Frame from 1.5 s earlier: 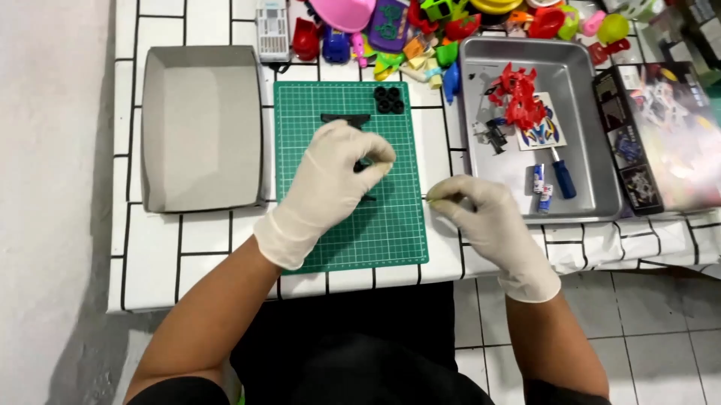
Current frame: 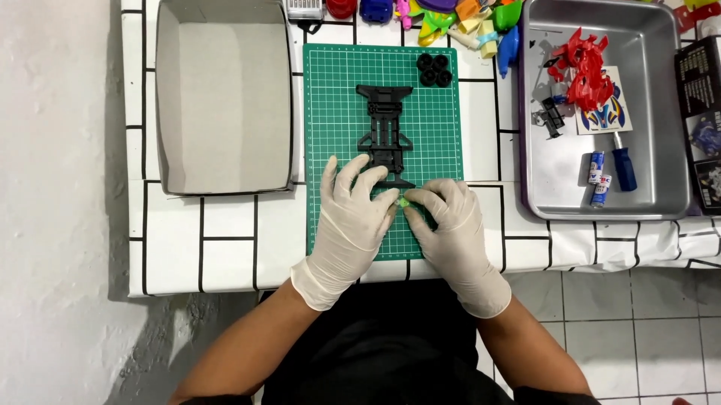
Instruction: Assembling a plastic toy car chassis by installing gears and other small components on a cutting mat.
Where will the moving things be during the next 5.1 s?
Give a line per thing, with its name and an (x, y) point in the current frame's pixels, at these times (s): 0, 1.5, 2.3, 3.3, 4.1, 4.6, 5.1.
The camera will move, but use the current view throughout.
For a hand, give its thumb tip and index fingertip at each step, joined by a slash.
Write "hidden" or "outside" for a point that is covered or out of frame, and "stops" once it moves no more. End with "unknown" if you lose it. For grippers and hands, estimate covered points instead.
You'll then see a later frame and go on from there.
small silver motor: hidden hidden hidden (430, 207) (418, 204) (414, 200) (415, 198)
left hand: (397, 202)/(394, 197) (408, 165)/(417, 133) (392, 128)/(406, 77) (402, 151)/(404, 118) (399, 159)/(402, 125) stops
right hand: (405, 206)/(407, 195) (574, 129)/(581, 126) (555, 99)/(567, 99) (424, 216)/(426, 194) (415, 210)/(419, 195) (414, 209)/(416, 190) (415, 207)/(421, 186)

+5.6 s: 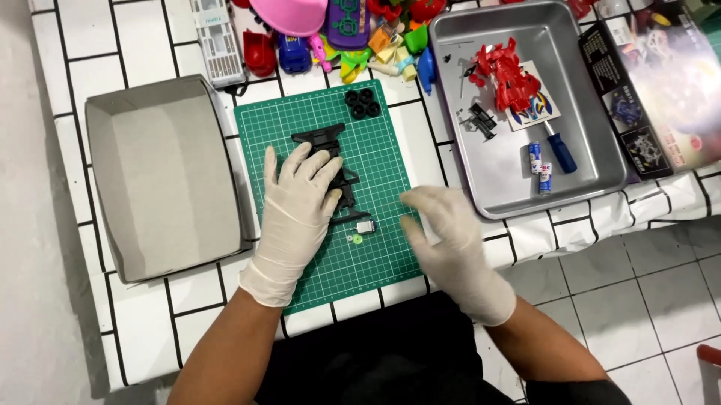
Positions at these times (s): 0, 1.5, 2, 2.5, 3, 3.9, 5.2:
L-shaped metal contact: (465, 123) hidden hidden hidden hidden (344, 261) (333, 245)
left hand: (343, 187)/(340, 157) (342, 178)/(342, 150) (342, 177)/(341, 151) (342, 178)/(342, 152) (343, 178)/(341, 152) (318, 175)/(314, 149) (317, 179)/(314, 153)
right hand: (410, 209)/(406, 189) (471, 134)/(472, 130) (480, 134)/(478, 124) (468, 135)/(466, 131) (469, 135)/(467, 131) (359, 256)/(353, 253) (348, 246)/(343, 235)

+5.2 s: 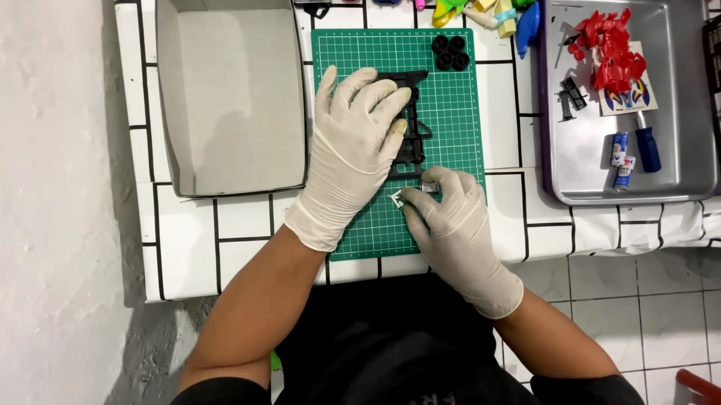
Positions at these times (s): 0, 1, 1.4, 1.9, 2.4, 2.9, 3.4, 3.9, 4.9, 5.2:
small metal contact strip: hidden (440, 157) (424, 109) (418, 107) (420, 97) (412, 92) (407, 98) hidden hidden hidden
left hand: (401, 122)/(407, 90) (416, 120)/(420, 96) (419, 121)/(420, 105) (419, 120)/(418, 113) (424, 105)/(417, 87) (399, 93)/(402, 89) (391, 107)/(387, 69) (398, 130)/(392, 88) (401, 120)/(400, 70) (426, 108)/(413, 39)
right hand: (408, 204)/(407, 191) (455, 159)/(455, 152) (438, 110)/(434, 101) (416, 115)/(414, 98) (419, 99)/(418, 87) (414, 97)/(422, 77) (413, 98)/(417, 96) (408, 103)/(413, 101) (437, 80)/(439, 77) (434, 80)/(440, 103)

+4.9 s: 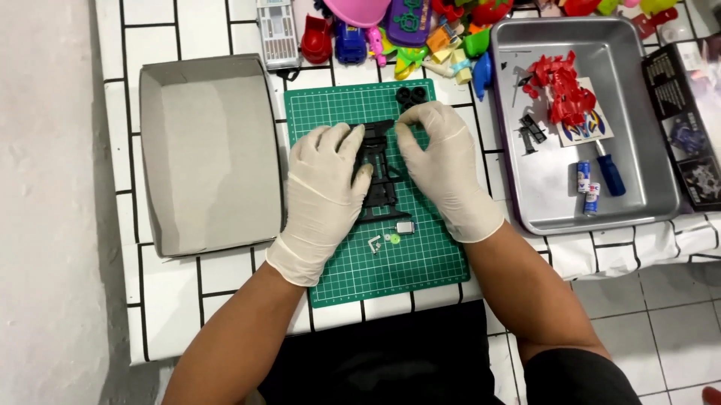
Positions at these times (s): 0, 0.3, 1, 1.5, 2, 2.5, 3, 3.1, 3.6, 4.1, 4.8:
black toy car chassis: (377, 173) (374, 174) (374, 174) (374, 168) (370, 169) (367, 163) (370, 166) (371, 166) (371, 153) stops
tiny black switch piece: (504, 65) (504, 65) hidden hidden (443, 84) (383, 131) (386, 131) (387, 129) hidden hidden hidden
left hand: (371, 167)/(362, 125) (388, 156)/(364, 101) (364, 147)/(348, 99) (362, 154)/(340, 125) (361, 157)/(342, 137) (358, 151)/(343, 127) (363, 152)/(346, 131) (365, 153)/(348, 136) (362, 145)/(349, 133) (369, 140)/(354, 109) (358, 131)/(355, 123)
right hand: (400, 128)/(401, 125) (398, 128)/(406, 148) (514, 65)/(506, 61) (517, 63)/(512, 62) (436, 95)/(447, 69) (383, 136)/(384, 123) (387, 136)/(387, 127) (389, 137)/(387, 127) (386, 128)/(384, 120) (381, 126)/(381, 122) (377, 128)/(377, 128)

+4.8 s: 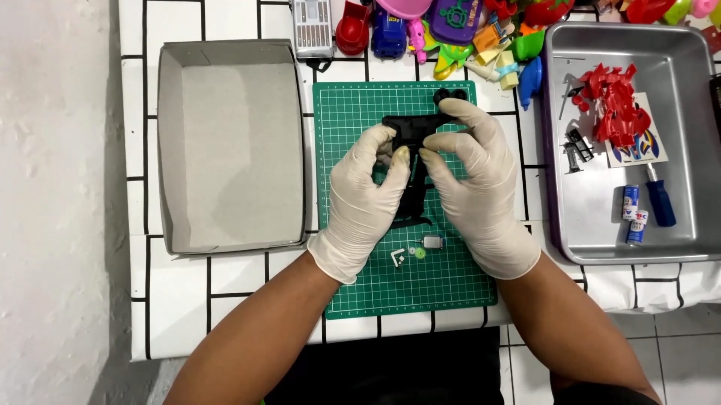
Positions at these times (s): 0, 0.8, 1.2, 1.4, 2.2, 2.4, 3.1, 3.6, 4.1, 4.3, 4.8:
black toy car chassis: (412, 171) (412, 171) (408, 174) (404, 173) (403, 175) (404, 178) (404, 186) (406, 183) (405, 184) (403, 186) (397, 192)
left hand: (404, 145)/(401, 136) (405, 146)/(401, 138) (402, 147)/(400, 135) (397, 145)/(396, 132) (390, 148)/(386, 135) (387, 151)/(381, 128) (396, 165)/(397, 131) (397, 169)/(397, 147) (398, 169)/(398, 145) (398, 170)/(398, 142) (410, 163)/(415, 122)
right hand: (423, 143)/(425, 144) (417, 143)/(418, 145) (415, 144)/(416, 144) (416, 149)/(416, 140) (413, 165)/(417, 121) (414, 167)/(419, 125) (413, 168)/(410, 134) (413, 161)/(411, 132) (413, 160)/(411, 134) (413, 161)/(410, 136) (552, 137)/(555, 144)

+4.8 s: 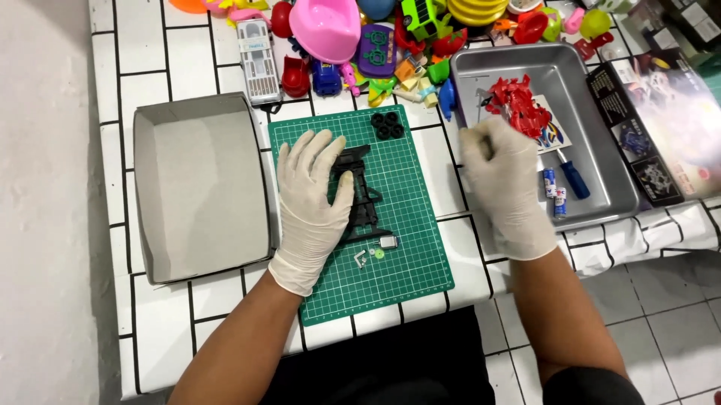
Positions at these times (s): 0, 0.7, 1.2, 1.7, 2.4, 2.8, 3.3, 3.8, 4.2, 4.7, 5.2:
black plastic gear cover: (498, 143) (496, 145) (420, 209) (359, 225) (346, 173) (342, 172) (343, 173) (343, 172) (345, 171) (344, 163) (349, 166)
left hand: (350, 172)/(344, 139) (352, 175)/(350, 148) (399, 224)/(404, 188) (350, 229)/(347, 213) (334, 183)/(333, 170) (333, 184)/(333, 173) (333, 186)/(331, 176) (337, 181)/(331, 175) (334, 180)/(326, 176) (336, 174)/(329, 165) (336, 177)/(329, 165)
right hand: (463, 136)/(467, 141) (507, 159)/(505, 148) (434, 224)/(424, 209) (374, 233)/(369, 210) (359, 178)/(354, 165) (359, 180)/(352, 168) (358, 182)/(352, 170) (359, 180)/(353, 169) (358, 177)/(356, 169) (358, 174)/(358, 161) (362, 179)/(370, 165)

